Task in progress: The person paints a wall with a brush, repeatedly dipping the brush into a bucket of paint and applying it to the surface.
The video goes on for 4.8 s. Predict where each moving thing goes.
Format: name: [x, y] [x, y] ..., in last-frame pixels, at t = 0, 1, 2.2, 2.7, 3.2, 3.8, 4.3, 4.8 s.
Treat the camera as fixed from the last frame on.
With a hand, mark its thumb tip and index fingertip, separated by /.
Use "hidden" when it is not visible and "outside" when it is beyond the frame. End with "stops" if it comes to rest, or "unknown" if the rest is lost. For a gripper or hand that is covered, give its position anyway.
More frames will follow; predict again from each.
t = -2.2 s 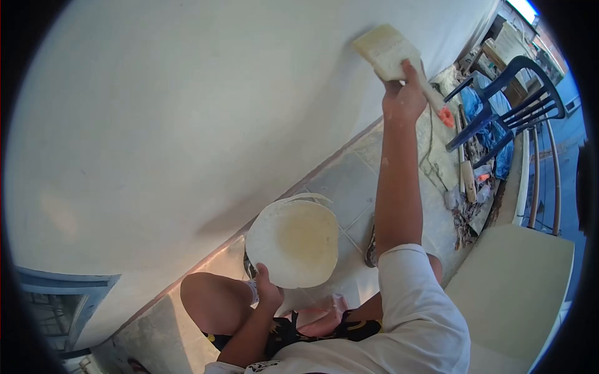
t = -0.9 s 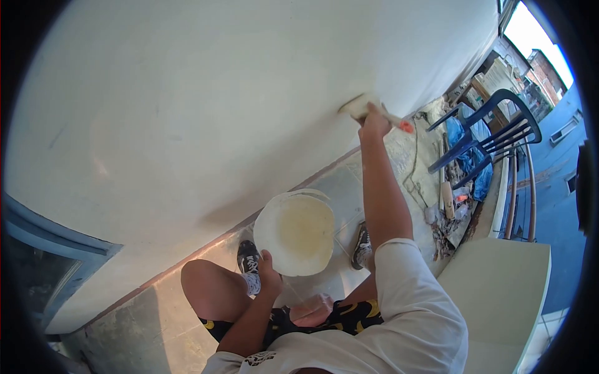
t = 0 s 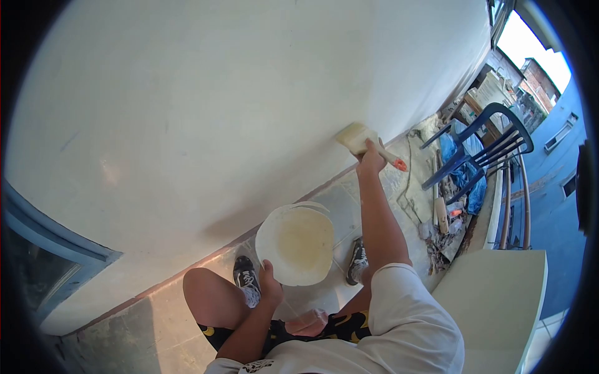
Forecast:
wide paintbrush with orange-tipped handle: [365, 145] [371, 128] [372, 137] [365, 138] [370, 206] [365, 321] [340, 313] [343, 308]
white paint bucket: [295, 244] [296, 244] [300, 246] [299, 246] [302, 260] [311, 308] [325, 321] [324, 317]
left hand: [264, 260]/[271, 251] [264, 261]/[273, 253] [268, 259]/[277, 251] [268, 260]/[276, 251] [268, 270]/[277, 262] [277, 326]/[285, 309] [295, 342]/[296, 318] [292, 337]/[299, 315]
right hand: [368, 133]/[376, 129] [374, 118]/[385, 118] [372, 130]/[381, 130] [365, 131]/[373, 131] [492, 115]/[484, 95] [360, 327]/[362, 309] [336, 320]/[335, 303] [339, 315]/[339, 298]

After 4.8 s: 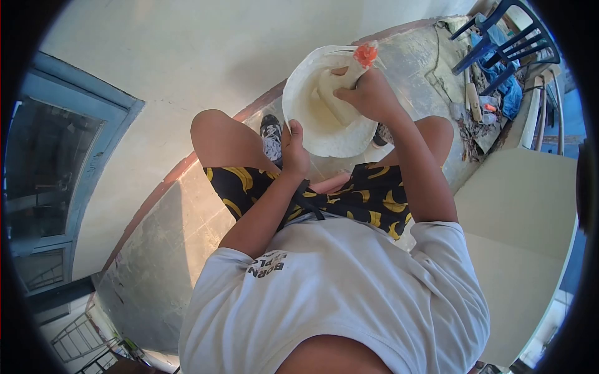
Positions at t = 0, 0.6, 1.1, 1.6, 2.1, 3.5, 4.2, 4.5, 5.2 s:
wide paintbrush with orange-tipped handle: [344, 87] [362, 85] [363, 54] [370, 38] [370, 40] [395, 41] [387, 30] [383, 19] [381, 39]
white paint bucket: [326, 103] [329, 96] [330, 69] [332, 51] [333, 54] [318, 82] [325, 83] hidden hidden
left hand: [288, 119]/[302, 108] [297, 96]/[307, 98] [297, 63]/[311, 68] [302, 44]/[313, 53] [303, 51]/[316, 58] [285, 76]/[298, 83] [298, 67]/[304, 81] unknown
right hand: [340, 94]/[339, 78] [354, 89]/[359, 72] [359, 59]/[366, 44] [367, 38]/[375, 29] [367, 41]/[374, 34] [399, 39]/[405, 40] [386, 27]/[393, 28] [382, 14]/[389, 15] [380, 35]/[387, 36]

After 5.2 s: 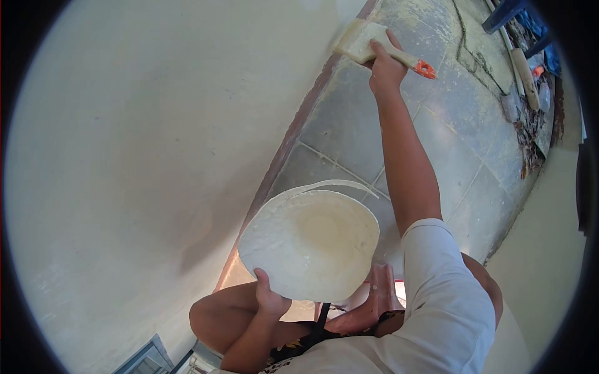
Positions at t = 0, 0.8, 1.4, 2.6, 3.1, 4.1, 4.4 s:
wide paintbrush with orange-tipped handle: [375, 47] [373, 50] [372, 59] [355, 78] [357, 80] [375, 43] [384, 30]
right hand: [371, 40]/[385, 31] [371, 43]/[384, 34] [370, 53]/[385, 44] [353, 75]/[365, 63] [355, 76]/[369, 65] [370, 38]/[381, 29] [378, 23]/[389, 15]

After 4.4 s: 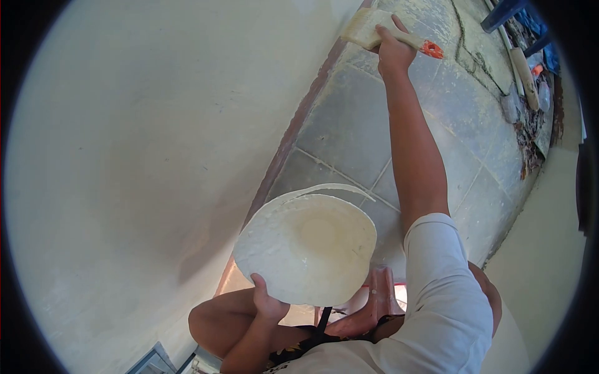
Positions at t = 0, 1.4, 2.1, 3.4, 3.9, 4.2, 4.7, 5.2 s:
wide paintbrush with orange-tipped handle: [382, 32] [384, 26] [382, 31] [374, 20] outside outside outside outside
white paint bucket: [306, 249] [303, 248] [302, 246] [301, 245] [302, 245] [301, 245] [301, 251] [297, 260]
left hand: [252, 274]/[276, 252] [250, 272]/[274, 251] [250, 270]/[273, 250] [251, 269]/[273, 250] [252, 270]/[274, 251] [250, 272]/[274, 250] [249, 278]/[272, 255] [245, 286]/[267, 262]
right hand: [376, 25]/[386, 17] [377, 20]/[391, 12] [379, 25]/[392, 17] [368, 13]/[380, 5] outside outside outside unknown

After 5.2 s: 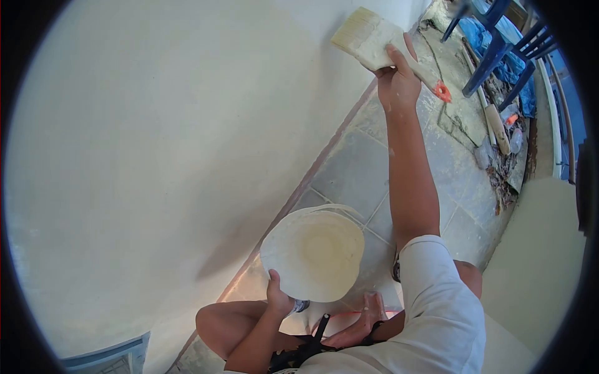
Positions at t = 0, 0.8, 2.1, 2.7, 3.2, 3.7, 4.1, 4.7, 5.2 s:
wide paintbrush with orange-tipped handle: [386, 49] [366, 58] [360, 67] outside [354, 363] [296, 321] [294, 320] [307, 315] [318, 342]
white paint bucket: [313, 254] hidden [314, 257] [317, 262] [309, 296] [288, 335] [289, 338] [298, 326] [303, 315]
right hand: [384, 51]/[395, 38] [364, 54]/[377, 40] [355, 49]/[370, 35] outside outside/[357, 338] [293, 326]/[280, 304] [291, 324]/[279, 304] [303, 322]/[293, 299] [310, 347]/[304, 323]

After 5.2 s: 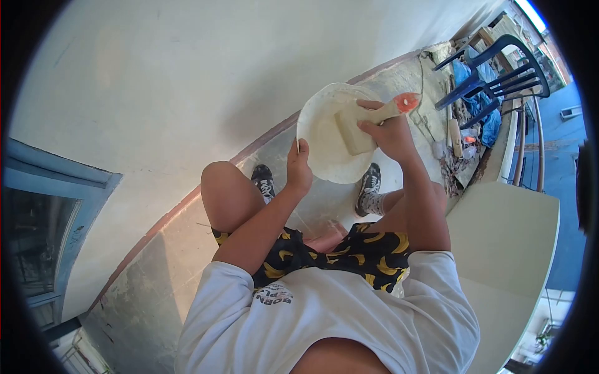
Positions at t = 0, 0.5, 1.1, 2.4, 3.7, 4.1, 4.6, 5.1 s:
wide paintbrush with orange-tipped handle: [367, 121] [349, 117] [345, 118] [363, 130] [409, 24] outside outside outside
white paint bucket: [337, 133] [337, 133] [338, 134] [330, 131] [339, 116] [340, 119] [343, 118] [345, 119]
left hand: [300, 138]/[310, 130] [306, 141]/[307, 126] [306, 143]/[306, 126] [295, 131]/[308, 131] [307, 116]/[316, 119] [308, 119]/[316, 122] [311, 115]/[318, 117] [313, 117]/[319, 119]
right hand: [363, 121]/[363, 102] [344, 121]/[345, 105] [340, 122]/[340, 106] [359, 135]/[365, 121] [407, 17]/[413, 17] outside outside outside

